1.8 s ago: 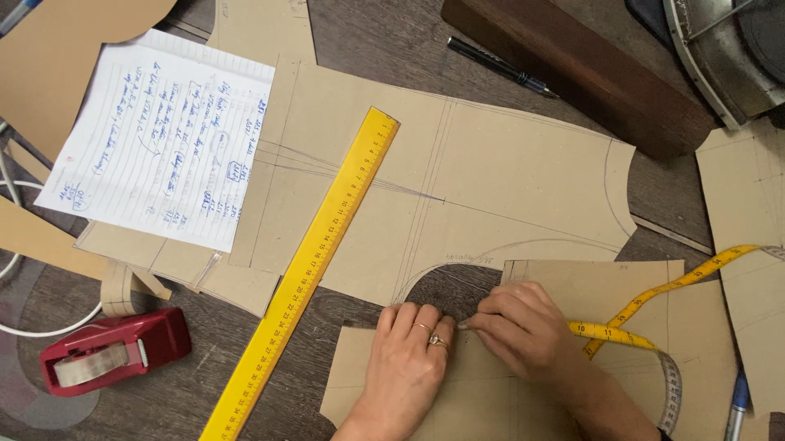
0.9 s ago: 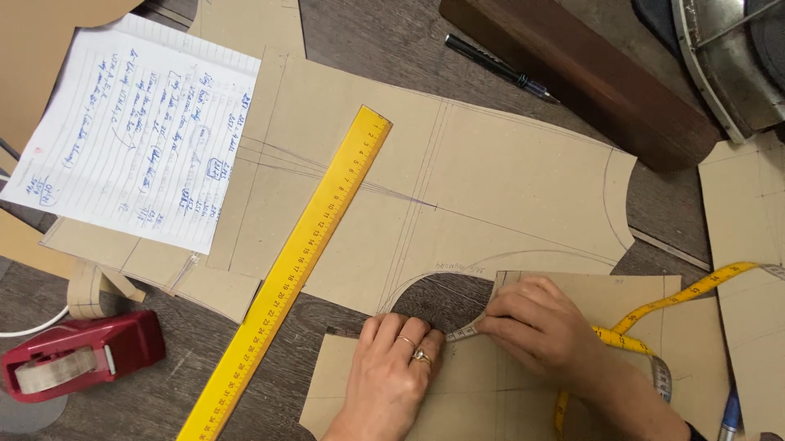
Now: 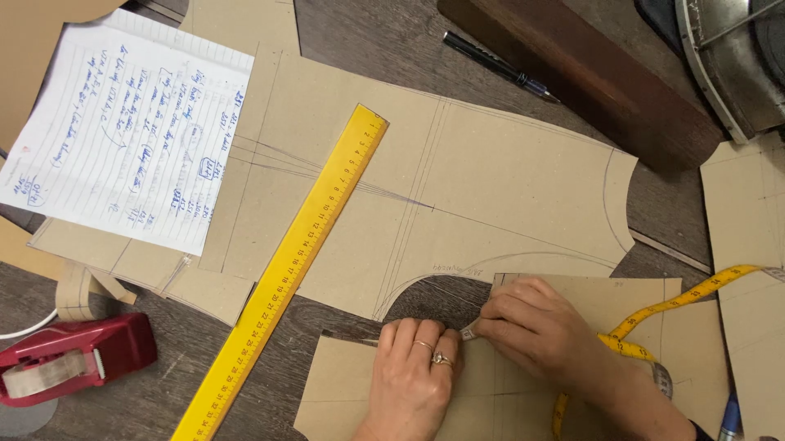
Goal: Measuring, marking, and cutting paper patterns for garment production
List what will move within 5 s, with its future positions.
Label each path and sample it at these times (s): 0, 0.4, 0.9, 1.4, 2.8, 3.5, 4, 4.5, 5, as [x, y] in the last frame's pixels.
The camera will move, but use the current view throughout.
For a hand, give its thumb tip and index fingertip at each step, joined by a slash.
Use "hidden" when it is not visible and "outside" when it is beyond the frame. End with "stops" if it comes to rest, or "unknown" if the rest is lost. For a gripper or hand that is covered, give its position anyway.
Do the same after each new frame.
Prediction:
yellow and white measuring tape: [617, 341] [633, 319] [633, 313] [636, 312] [593, 346] [590, 343] stops
left hand: [450, 335]/[451, 334] [454, 332]/[453, 331] [457, 331]/[453, 331] [454, 328]/[451, 340] [466, 316]/[465, 338] [466, 317]/[465, 343] [478, 314]/[475, 337] stops
right hand: [484, 331]/[478, 328] [491, 322]/[485, 322] [493, 317]/[484, 320] [492, 318]/[484, 320] [503, 304]/[496, 305] [499, 305]/[495, 305] [498, 306]/[495, 306] [501, 300]/[493, 298] [500, 297]/[493, 292]

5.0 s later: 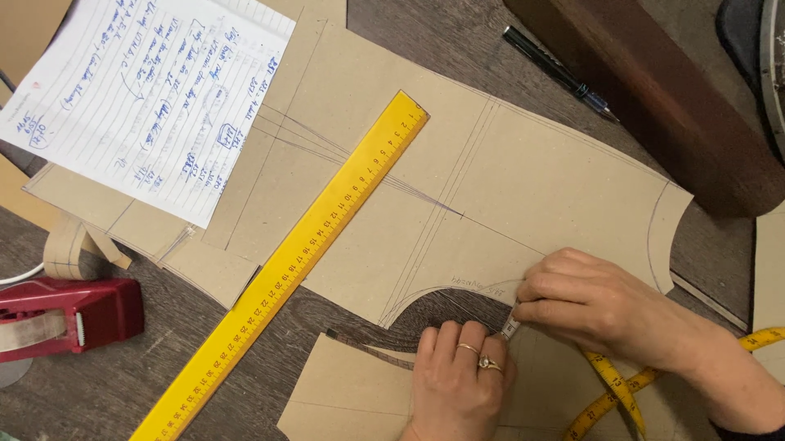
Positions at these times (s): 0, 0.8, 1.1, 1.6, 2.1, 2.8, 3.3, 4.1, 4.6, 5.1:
yellow and white measuring tape: [619, 388] [615, 393] [619, 395] [619, 396] [616, 394] [605, 393] [603, 389] stops
left hand: [497, 335]/[487, 363] [496, 337]/[488, 366] [495, 340]/[490, 365] [502, 326]/[498, 347] [504, 325]/[498, 354] [501, 326]/[498, 355] [501, 324]/[499, 350] [504, 326]/[502, 341] stops
right hand: [525, 321]/[516, 314] [522, 321]/[515, 316] [525, 320]/[517, 315] [522, 320]/[516, 316] [539, 306]/[530, 298] [544, 304]/[529, 298] stops

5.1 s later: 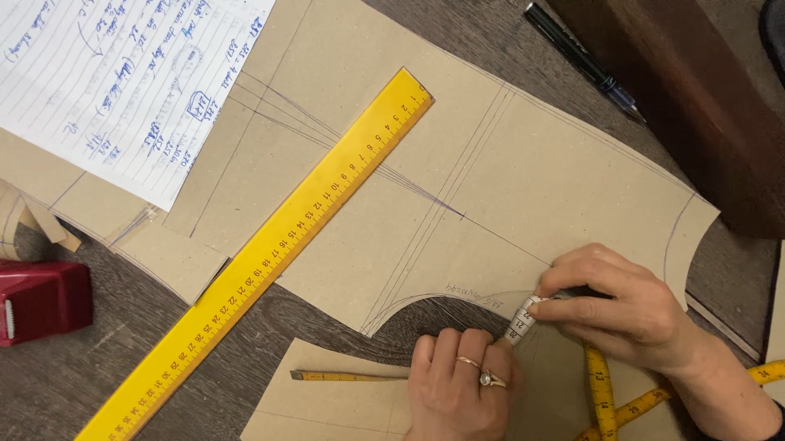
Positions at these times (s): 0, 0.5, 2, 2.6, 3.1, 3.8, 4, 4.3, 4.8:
yellow and white measuring tape: [605, 420] [607, 420] outside outside [595, 433] outside outside outside outside
left hand: [504, 339]/[499, 354] [501, 339]/[497, 356] [505, 347]/[495, 375] [492, 347]/[491, 358] [491, 340]/[490, 346] [408, 292]/[398, 290] [413, 291]/[403, 288] [407, 299]/[400, 298] [408, 301]/[399, 301]
right hand: [550, 320]/[536, 310] [548, 321]/[538, 311] [623, 334]/[595, 309] outside outside outside [469, 426]/[457, 396] [436, 421]/[434, 416] [424, 429]/[420, 425]

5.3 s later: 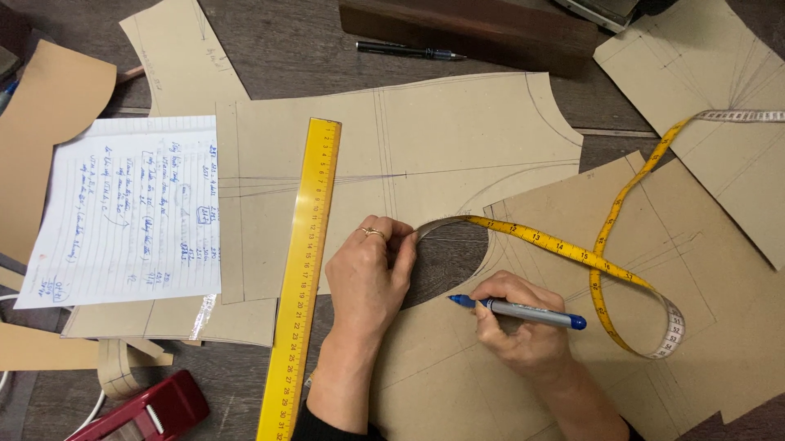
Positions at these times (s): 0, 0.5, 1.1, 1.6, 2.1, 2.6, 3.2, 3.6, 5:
yellow and white measuring tape: [596, 261] [593, 261] [591, 257] [589, 257] [588, 257] [589, 256] [602, 262] [640, 260] [633, 278]
blue and silver pen: [518, 311] [521, 306] [521, 300] [522, 298] [523, 296] [525, 296] [508, 317] [557, 284] [600, 112]
left hand: [411, 236]/[406, 240] [409, 235]/[405, 240] [409, 234]/[404, 237] [408, 233]/[403, 237] [407, 235]/[402, 237] [408, 234]/[403, 238] [406, 232]/[401, 237] [478, 297]/[481, 299] [590, 316]/[569, 311]
right hand: [477, 304]/[474, 300] [479, 302]/[477, 299] [479, 297]/[477, 295] [477, 298]/[477, 297] [478, 296]/[478, 296] [481, 295]/[480, 295] [469, 298]/[460, 286] [501, 294]/[540, 247] [619, 123]/[610, 90]

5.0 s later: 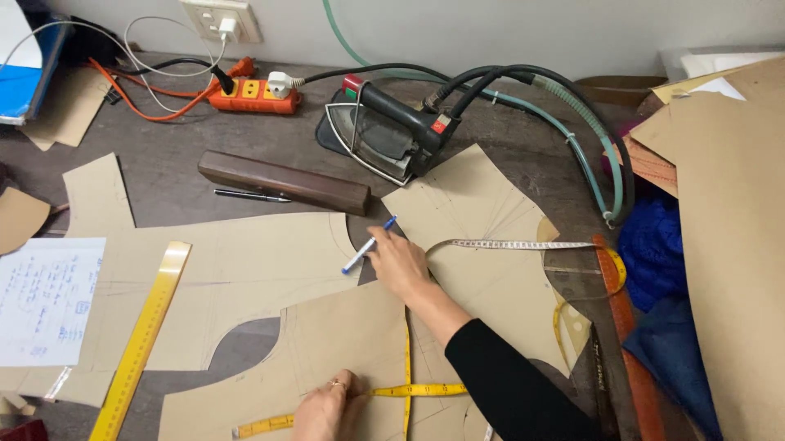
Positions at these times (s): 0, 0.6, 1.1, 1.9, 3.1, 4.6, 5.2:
yellow and white measuring tape: [407, 367] [424, 365] [427, 349] [459, 370] [523, 366] outside [525, 375]
blue and silver pen: [368, 245] [350, 231] stops
brown paper pattern with cut-out armhole: [313, 361] [313, 361] [314, 390] [308, 399] [154, 344] [168, 342] [168, 342]
brown paper pattern with drawn armhole curve: [444, 367] [444, 367] [444, 367] [444, 367] [444, 367] [372, 425] [367, 430]
left hand: [365, 397]/[349, 393] [390, 386]/[381, 387] [234, 411]/[196, 393] outside outside [333, 370]/[324, 366] outside/[350, 432]
right hand: [374, 255]/[372, 231] [458, 350]/[450, 318] [486, 383]/[477, 372] [449, 409]/[445, 396] [526, 420]/[533, 422] outside outside

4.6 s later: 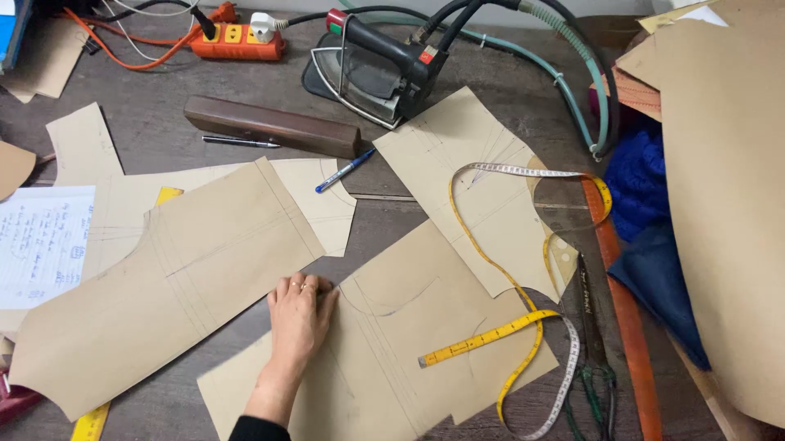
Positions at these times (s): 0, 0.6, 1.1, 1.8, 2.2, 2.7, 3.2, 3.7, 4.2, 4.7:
yellow and white measuring tape: [521, 294] [519, 294] [512, 287] [499, 273] [499, 270] [489, 265] [484, 263] [483, 263] [488, 265] [491, 266]
left hand: [335, 299]/[326, 296] [360, 365]/[353, 349] [390, 368]/[398, 352] [338, 321]/[350, 313] [341, 316]/[351, 311] [332, 305]/[345, 295] [331, 302]/[343, 293] [333, 303]/[343, 291] [335, 309]/[347, 297] [336, 310]/[347, 297]
right hand: outside/[419, 422] [456, 369]/[459, 359] [422, 353]/[426, 349] [404, 330]/[406, 331] [417, 322]/[417, 309] [366, 310]/[366, 312] [363, 313]/[366, 318] [363, 312]/[364, 316] [364, 308]/[366, 310] [368, 308]/[367, 311]

